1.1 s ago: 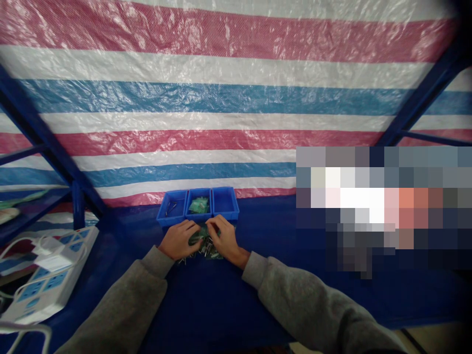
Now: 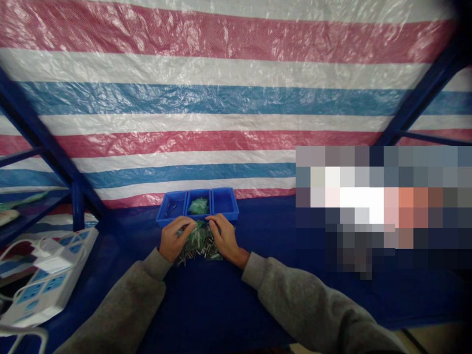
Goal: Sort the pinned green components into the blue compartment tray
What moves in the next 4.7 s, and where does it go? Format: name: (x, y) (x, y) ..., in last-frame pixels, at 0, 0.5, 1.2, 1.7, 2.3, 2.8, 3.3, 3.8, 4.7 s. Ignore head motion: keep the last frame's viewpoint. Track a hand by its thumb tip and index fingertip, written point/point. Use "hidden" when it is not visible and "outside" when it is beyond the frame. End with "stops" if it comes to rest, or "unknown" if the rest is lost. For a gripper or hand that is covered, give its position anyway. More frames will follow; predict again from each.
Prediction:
right hand: (213, 223)/(206, 220) (207, 227)/(206, 229) stops

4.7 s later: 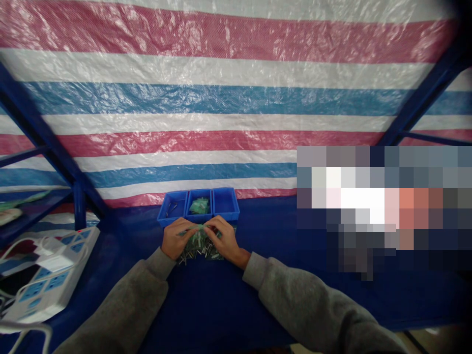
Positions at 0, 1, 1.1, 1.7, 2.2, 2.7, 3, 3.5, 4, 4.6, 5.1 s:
small translucent green plastic bag: (200, 229) (201, 229) (200, 226) (200, 221) (198, 218) (201, 226) stops
left hand: (198, 229)/(200, 229) (197, 228)/(197, 230) (196, 227)/(195, 229) (197, 229)/(192, 213) (195, 225)/(187, 209) (199, 229)/(199, 222) (198, 228)/(197, 224) (197, 228)/(198, 225) (196, 225)/(192, 215) (200, 231)/(202, 228) (197, 228)/(198, 231)
right hand: (207, 230)/(204, 229) (209, 227)/(206, 229) (207, 229)/(205, 226) (209, 226)/(209, 232) (213, 226)/(207, 216) (210, 226)/(207, 224) (210, 227)/(207, 224) (208, 228)/(207, 231) (212, 228)/(203, 222) (210, 226)/(207, 226) (206, 229)/(205, 231)

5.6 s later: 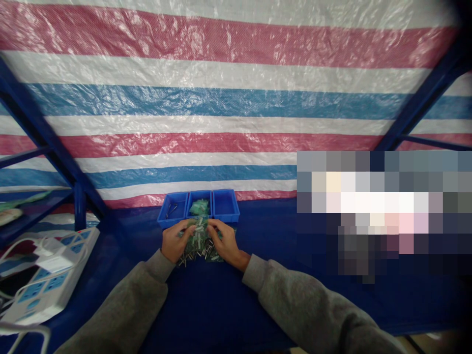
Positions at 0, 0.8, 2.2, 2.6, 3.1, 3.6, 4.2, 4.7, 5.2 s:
left hand: (195, 227)/(195, 222) (199, 230)/(200, 224) (200, 236)/(201, 221) (197, 229)/(197, 228) (197, 229)/(195, 233) (198, 229)/(195, 213) (200, 230)/(198, 229) (198, 227)/(197, 222) (198, 229)/(198, 226)
right hand: (211, 228)/(205, 223) (210, 227)/(207, 230) (210, 231)/(207, 229) (208, 229)/(207, 234) (214, 227)/(205, 220) (210, 231)/(203, 225) stops

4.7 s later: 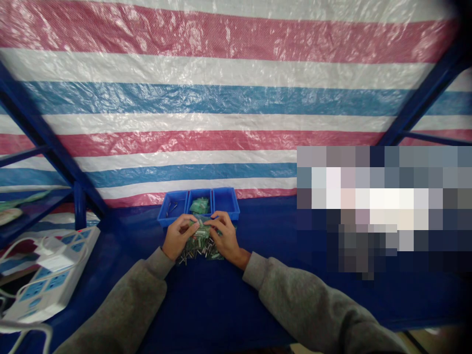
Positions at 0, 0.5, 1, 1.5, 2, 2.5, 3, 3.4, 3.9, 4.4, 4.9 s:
left hand: (198, 225)/(197, 220) (198, 227)/(198, 224) (199, 227)/(198, 226) (201, 231)/(204, 227) (199, 228)/(197, 224) (200, 229)/(198, 226) (199, 228)/(198, 224) (195, 224)/(193, 219) (202, 231)/(202, 225) (200, 229)/(200, 226) (199, 227)/(195, 214)
right hand: (211, 228)/(205, 225) (210, 227)/(206, 223) (212, 227)/(205, 222) (210, 226)/(206, 226) (207, 229)/(206, 230) (207, 229)/(208, 233) (208, 229)/(207, 233) (209, 230)/(203, 221) (210, 226)/(208, 226) (209, 227)/(207, 229) (213, 225)/(207, 213)

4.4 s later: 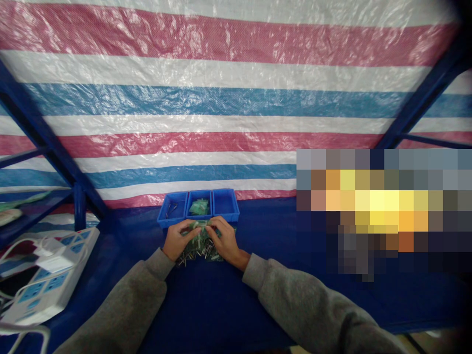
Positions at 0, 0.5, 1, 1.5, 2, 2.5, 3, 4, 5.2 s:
left hand: (200, 230)/(200, 227) (199, 228)/(195, 215) (195, 225)/(198, 221) (195, 225)/(196, 223) (198, 228)/(197, 221) (198, 227)/(197, 231) (197, 226)/(196, 229) (197, 225)/(197, 221) (197, 226)/(197, 220)
right hand: (209, 228)/(207, 230) (213, 227)/(207, 215) (209, 227)/(206, 227) (208, 228)/(206, 228) (208, 228)/(207, 227) (208, 229)/(207, 231) (208, 229)/(209, 235) (208, 230)/(209, 232) (208, 229)/(209, 231)

